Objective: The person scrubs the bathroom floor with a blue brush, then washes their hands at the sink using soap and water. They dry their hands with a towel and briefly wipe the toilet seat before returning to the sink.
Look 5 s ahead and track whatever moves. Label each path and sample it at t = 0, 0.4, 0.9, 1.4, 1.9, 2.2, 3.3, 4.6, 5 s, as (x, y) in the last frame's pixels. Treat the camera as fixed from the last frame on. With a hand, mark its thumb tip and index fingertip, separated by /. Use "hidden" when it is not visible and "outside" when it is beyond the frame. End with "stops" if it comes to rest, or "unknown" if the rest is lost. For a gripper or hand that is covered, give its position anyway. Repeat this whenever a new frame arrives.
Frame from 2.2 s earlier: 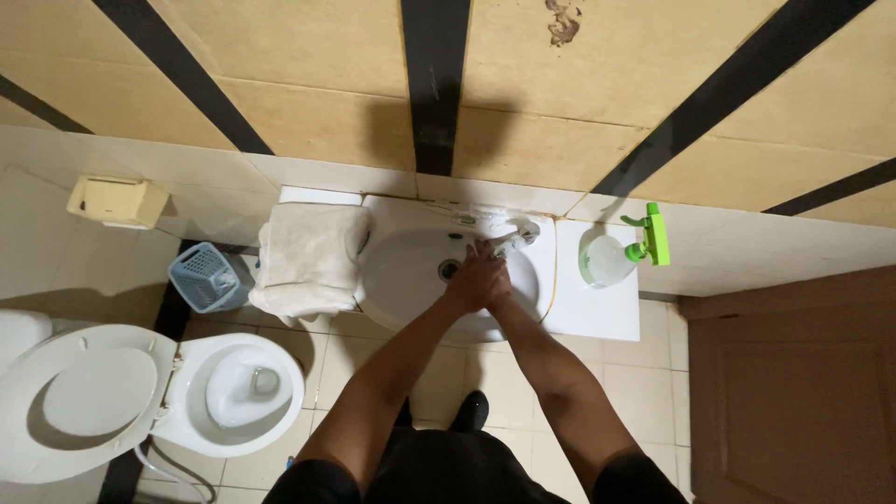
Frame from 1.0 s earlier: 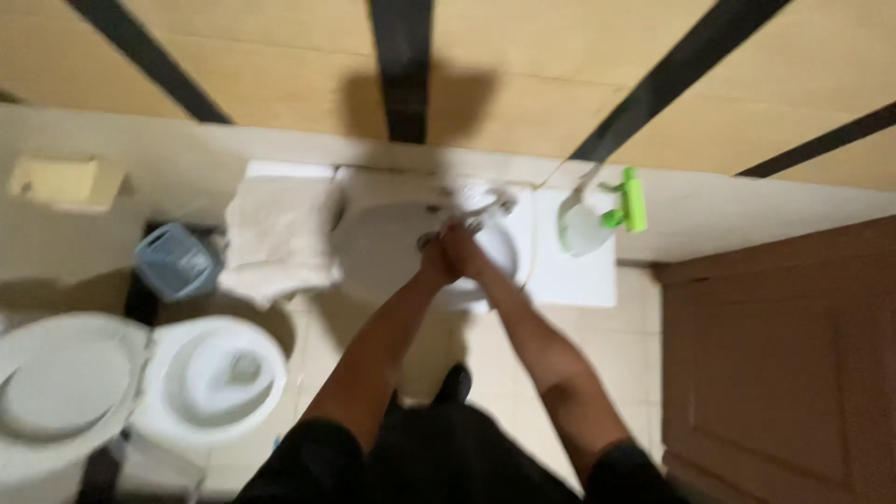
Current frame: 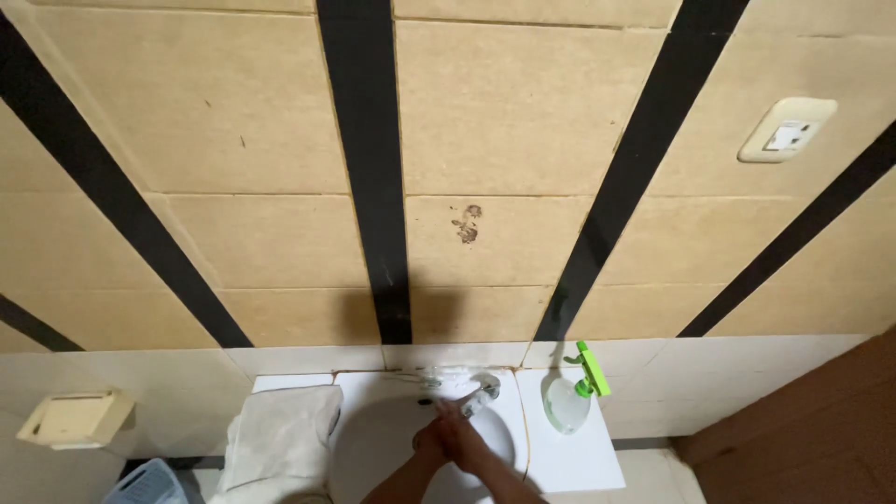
left hand: (457, 436)/(452, 408) (450, 444)/(448, 424) (457, 415)/(454, 410) (468, 427)/(472, 407) (476, 427)/(469, 411) (476, 436)/(475, 421) (466, 458)/(462, 427) (464, 447)/(458, 415) (469, 428)/(458, 405)
right hand: (441, 431)/(437, 407) (449, 427)/(438, 417) (461, 416)/(457, 420) (448, 440)/(436, 409) (444, 440)/(444, 411) (440, 449)/(437, 419) (452, 421)/(452, 406) (444, 441)/(440, 428) (455, 415)/(457, 384)

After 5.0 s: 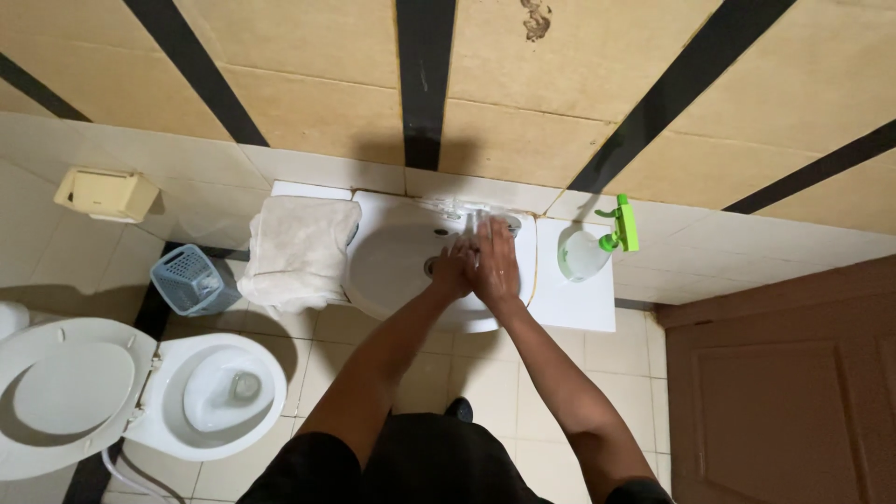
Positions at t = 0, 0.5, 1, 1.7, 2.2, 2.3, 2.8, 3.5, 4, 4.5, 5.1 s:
left hand: (481, 266)/(473, 244) (478, 268)/(472, 242) (478, 278)/(468, 245) (398, 297)/(383, 268) (278, 327)/(253, 304) (250, 345)/(225, 326) (208, 387)/(185, 376) (312, 249)/(303, 229) (310, 256)/(301, 227) (294, 234)/(280, 203) (303, 242)/(285, 216)
right hand: (472, 251)/(479, 222) (469, 247)/(488, 221) (464, 250)/(480, 229) (372, 290)/(373, 270) (251, 324)/(243, 302) (234, 340)/(222, 319) (212, 381)/(199, 368) (314, 255)/(309, 225) (316, 254)/(308, 225) (321, 206)/(316, 197) (315, 232)/(317, 217)

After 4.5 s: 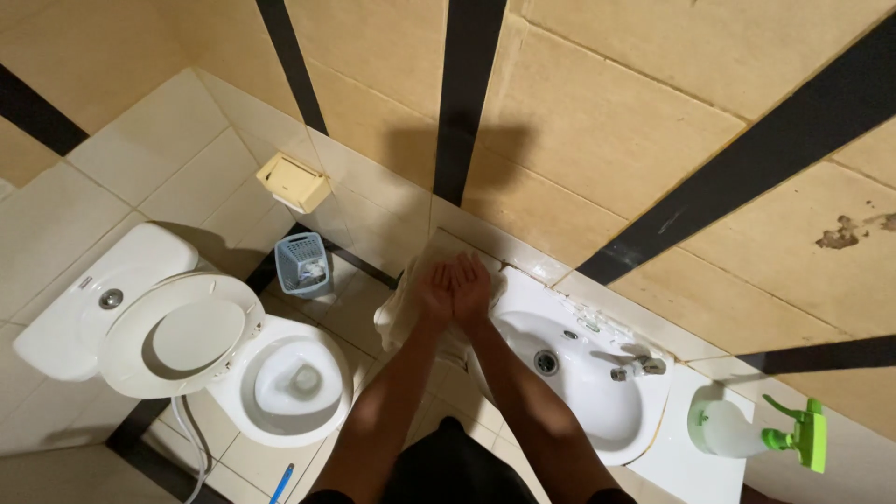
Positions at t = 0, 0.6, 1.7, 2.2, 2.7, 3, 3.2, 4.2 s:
white toilet seat ring: (185, 336) (185, 336) (185, 336) (185, 336) (185, 336) (185, 336) (185, 336) (214, 349)
left hand: (452, 287)/(453, 255) (453, 295)/(446, 265) (273, 354)/(247, 332) (193, 369)/(166, 358) (165, 330)/(126, 321) (161, 331)/(122, 320) (163, 332)/(133, 320) (221, 366)/(212, 354)
right hand: (477, 266)/(472, 253) (458, 284)/(463, 270) (289, 343)/(273, 316) (200, 363)/(178, 332) (164, 332)/(138, 304) (154, 335)/(126, 308) (158, 336)/(132, 308) (216, 349)/(207, 346)

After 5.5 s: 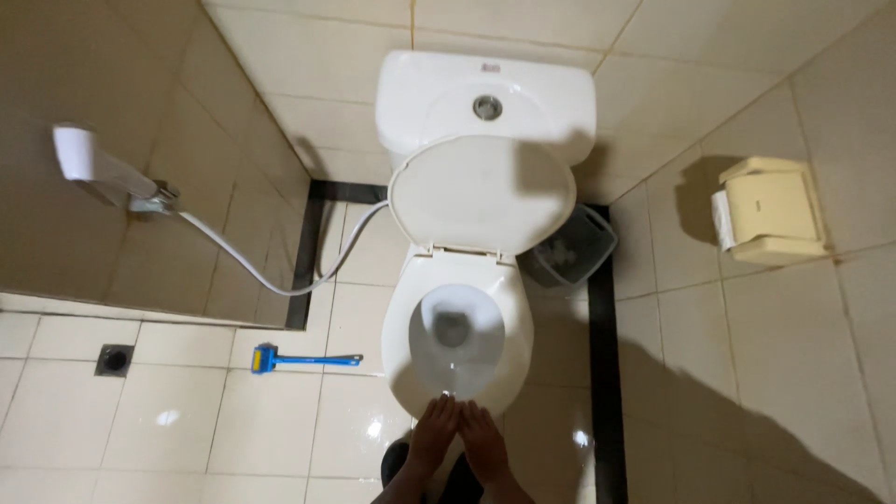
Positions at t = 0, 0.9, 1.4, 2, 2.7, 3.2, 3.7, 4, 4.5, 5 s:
white toilet lid: (480, 193) (480, 193) (480, 193) (480, 193) (476, 197) (480, 208) (479, 250) (464, 302) (457, 318) (456, 314)
left hand: (447, 424)/(456, 400) (487, 397)/(479, 359) (498, 317)/(479, 270) (486, 190)/(474, 138) (488, 181)/(480, 132) (491, 203)/(483, 169) (489, 299)/(486, 262) (472, 362)/(469, 335) (455, 402)/(461, 366) (455, 412)/(461, 368)
right hand: (473, 433)/(456, 407) (488, 421)/(495, 376) (495, 321)/(517, 265) (486, 195)/(509, 134) (488, 184)/(507, 128) (507, 198)/(509, 161) (506, 283)/(503, 274) (494, 373)/(483, 349) (474, 409)/(459, 379) (458, 419)/(458, 381)

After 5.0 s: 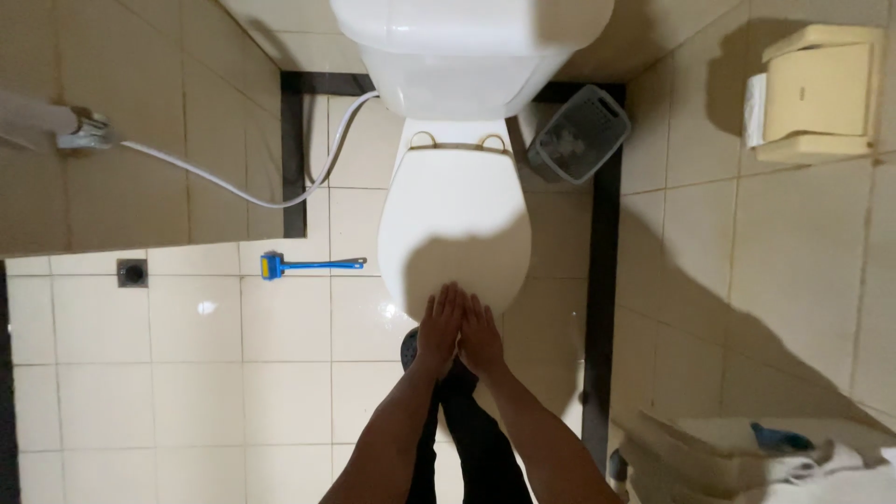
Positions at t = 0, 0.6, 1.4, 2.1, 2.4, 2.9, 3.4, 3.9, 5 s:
blue long-handled scrub brush: (311, 265) (311, 265) (311, 265) (311, 265) (311, 265) (311, 265) (311, 265) (309, 281) (286, 360)
left hand: (456, 334)/(461, 293) (471, 373)/(468, 340) (442, 403)/(438, 367) (335, 416)/(320, 374) (265, 412)/(250, 377) (298, 365)/(287, 342) (355, 299)/(348, 281) (351, 295)/(348, 277) (320, 423)/(322, 404)
right hand: (460, 338)/(459, 304) (476, 388)/(478, 344) (447, 415)/(452, 365) (325, 442)/(328, 381) (274, 396)/(266, 362) (318, 357)/(323, 325) (354, 299)/(355, 276) (350, 284)/(352, 273) (328, 430)/(332, 427)

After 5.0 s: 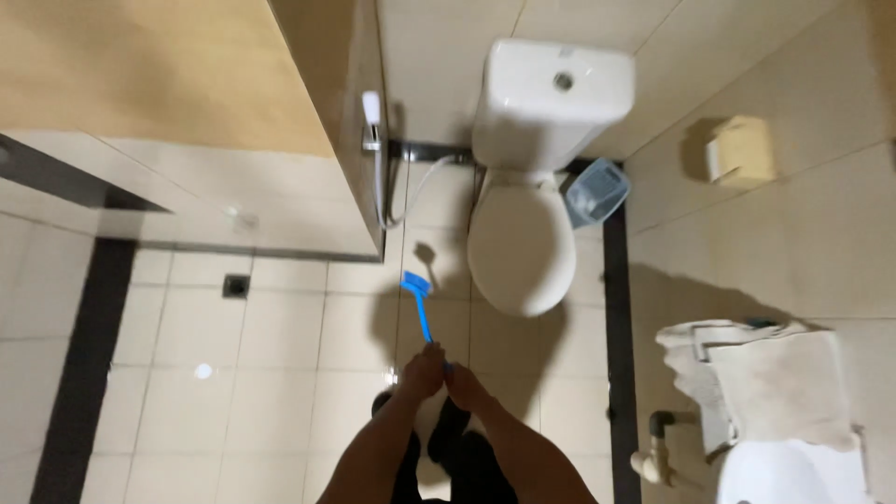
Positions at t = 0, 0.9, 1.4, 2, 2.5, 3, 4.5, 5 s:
blue long-handled scrub brush: (423, 316) (494, 330) (503, 300) (526, 235) (520, 230) (414, 274) stops
left hand: (443, 371)/(442, 358) (504, 354)/(506, 336) (512, 320)/(511, 322) (516, 285)/(518, 276) (517, 285)/(506, 270) (516, 293)/(506, 277) (532, 302)/(526, 275) (603, 338)/(612, 312)
right hand: (447, 378)/(447, 380) (500, 338)/(484, 358) (492, 321)/(484, 334) (521, 283)/(511, 277) (515, 287)/(508, 280) (515, 297)/(523, 278) (525, 302)/(534, 279) (600, 345)/(616, 322)

